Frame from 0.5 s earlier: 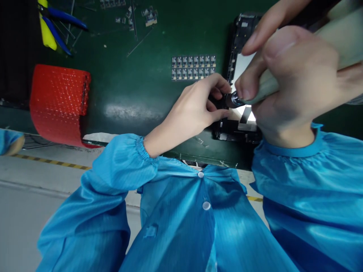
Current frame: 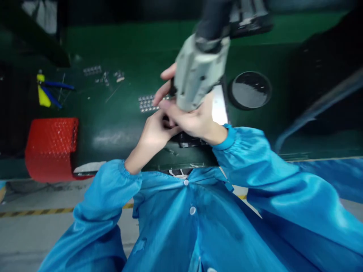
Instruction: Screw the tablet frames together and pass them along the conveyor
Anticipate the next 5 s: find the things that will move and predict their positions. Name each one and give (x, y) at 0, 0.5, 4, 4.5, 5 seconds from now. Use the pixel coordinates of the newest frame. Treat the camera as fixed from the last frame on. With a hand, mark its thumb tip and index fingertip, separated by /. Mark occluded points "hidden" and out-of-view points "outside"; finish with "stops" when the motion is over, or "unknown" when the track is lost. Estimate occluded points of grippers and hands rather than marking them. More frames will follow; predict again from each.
open black tablet frame: (198, 104) (203, 105) (200, 109) (193, 79) outside
open black tablet frame: (250, 14) (250, 14) (250, 14) (250, 14) outside
pale green electric screwdriver: hidden outside (270, 78) (331, 61) hidden

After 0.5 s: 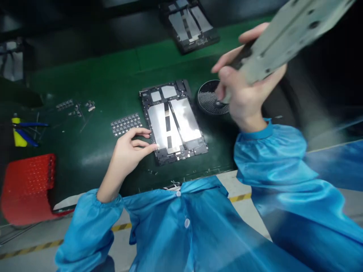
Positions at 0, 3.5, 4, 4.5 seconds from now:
open black tablet frame: (173, 122) (168, 129) (155, 104) (81, 44)
open black tablet frame: (190, 24) (190, 24) (190, 24) (142, 21)
pale green electric screwdriver: (281, 42) (187, 115) (264, 75) hidden
left hand: (159, 146)/(149, 134) (164, 152)/(164, 140) (122, 113)/(119, 104) (143, 64)/(126, 48)
right hand: (215, 73)/(235, 43) (149, 132)/(162, 95) (243, 58)/(264, 42) unknown

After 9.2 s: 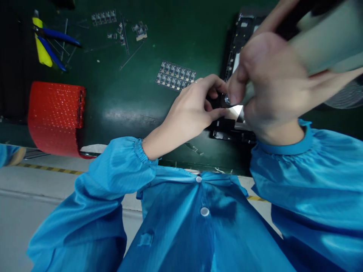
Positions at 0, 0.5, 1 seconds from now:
open black tablet frame: (241, 79) (266, 84) (259, 80)
left hand: (226, 111)/(225, 97) (223, 107)/(213, 89) (226, 110)/(222, 92)

